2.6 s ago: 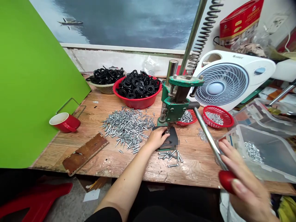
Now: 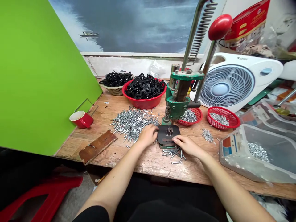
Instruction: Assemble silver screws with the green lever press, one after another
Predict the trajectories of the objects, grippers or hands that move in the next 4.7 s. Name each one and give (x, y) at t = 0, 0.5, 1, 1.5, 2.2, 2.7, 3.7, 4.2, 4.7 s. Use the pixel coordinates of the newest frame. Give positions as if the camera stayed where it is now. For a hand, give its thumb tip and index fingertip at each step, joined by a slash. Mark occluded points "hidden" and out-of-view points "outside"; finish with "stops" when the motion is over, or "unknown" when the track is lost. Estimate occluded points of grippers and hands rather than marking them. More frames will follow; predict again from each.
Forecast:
press lever with red knob: (209, 60) (209, 60) (209, 60) (209, 60) (209, 60) (209, 60) (209, 60) (209, 101) (209, 138)
silver screw: hidden hidden (146, 129) (158, 133) (162, 132) (168, 128) (171, 127) stops
left hand: (158, 133)/(160, 129) (151, 136)/(150, 134) (149, 128)/(147, 130) (158, 134)/(160, 132) (163, 132)/(164, 131) (168, 127)/(168, 125) (172, 129)/(172, 126) (172, 129)/(173, 126) (170, 132)/(173, 126)
right hand: (176, 135)/(173, 137) (181, 118)/(183, 118) (176, 128)/(175, 128) (172, 132)/(170, 131) (172, 134)/(168, 132) (172, 134)/(168, 126) (203, 109)/(207, 100) unknown

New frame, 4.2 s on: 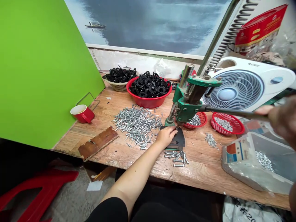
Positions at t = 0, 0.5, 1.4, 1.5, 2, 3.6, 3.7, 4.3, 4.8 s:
press lever with red knob: (223, 106) (218, 144) (195, 130) (194, 128) (255, 106) (222, 65) stops
left hand: (177, 132)/(177, 128) (175, 134)/(177, 128) (172, 134)/(176, 129) (173, 134)/(176, 129) (173, 136)/(175, 128) (157, 137)/(154, 137) (157, 138)/(154, 138) (155, 144)/(154, 142) (158, 141)/(158, 140)

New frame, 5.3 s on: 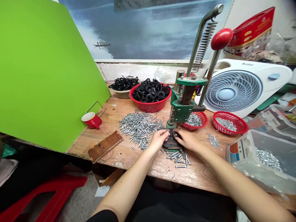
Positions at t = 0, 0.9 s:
silver screw: (168, 133) (175, 131)
left hand: (169, 133)/(170, 132) (174, 129)/(176, 128)

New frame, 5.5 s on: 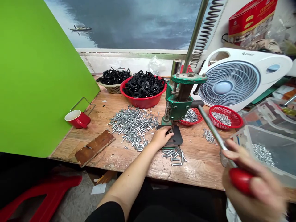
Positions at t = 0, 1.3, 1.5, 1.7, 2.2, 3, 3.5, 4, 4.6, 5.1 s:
press lever with red knob: (217, 138) (218, 138) (237, 91) (211, 59) stops
silver screw: (171, 130) (169, 130) (169, 131) (169, 132) (167, 132) (179, 151) hidden hidden hidden hidden
silver screw: hidden hidden hidden hidden hidden hidden hidden hidden (152, 133) (160, 137)
left hand: (173, 134)/(173, 128) (171, 136)/(171, 128) (170, 135)/(171, 127) (169, 135)/(171, 128) (168, 137)/(171, 128) (165, 135)/(168, 127) (150, 138)/(149, 136) (144, 139)/(146, 138) (153, 134)/(154, 133) (161, 136)/(163, 133)
right hand: (237, 178)/(229, 158) (243, 193)/(224, 175) outside/(268, 28) (255, 59)/(228, 54) (169, 127)/(168, 131) (184, 149)/(179, 149) (184, 115)/(185, 113) unknown

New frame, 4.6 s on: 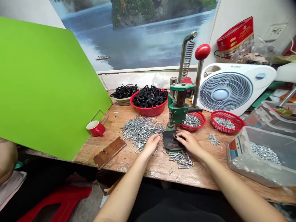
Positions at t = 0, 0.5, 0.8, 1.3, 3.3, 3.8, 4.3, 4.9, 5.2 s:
press lever with red knob: (198, 76) (198, 76) (198, 76) (198, 76) hidden hidden (206, 138) (198, 134) (193, 129)
silver screw: (160, 136) (167, 140) (172, 134) (175, 132) stops
left hand: (160, 137)/(162, 137) (168, 139)/(169, 137) (171, 133)/(172, 132) (174, 131)/(175, 129) (176, 133)/(175, 131) (177, 134)/(176, 132) (177, 136)/(177, 130) (174, 136)/(178, 132) (174, 136)/(178, 132)

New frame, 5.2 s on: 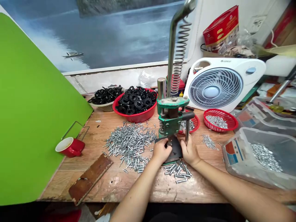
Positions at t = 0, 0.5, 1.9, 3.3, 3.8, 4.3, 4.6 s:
press lever with red knob: (187, 135) (227, 119) (193, 74) (193, 74) (192, 112) (192, 138) (191, 138)
silver screw: (168, 142) (168, 145) (179, 153) (169, 144) stops

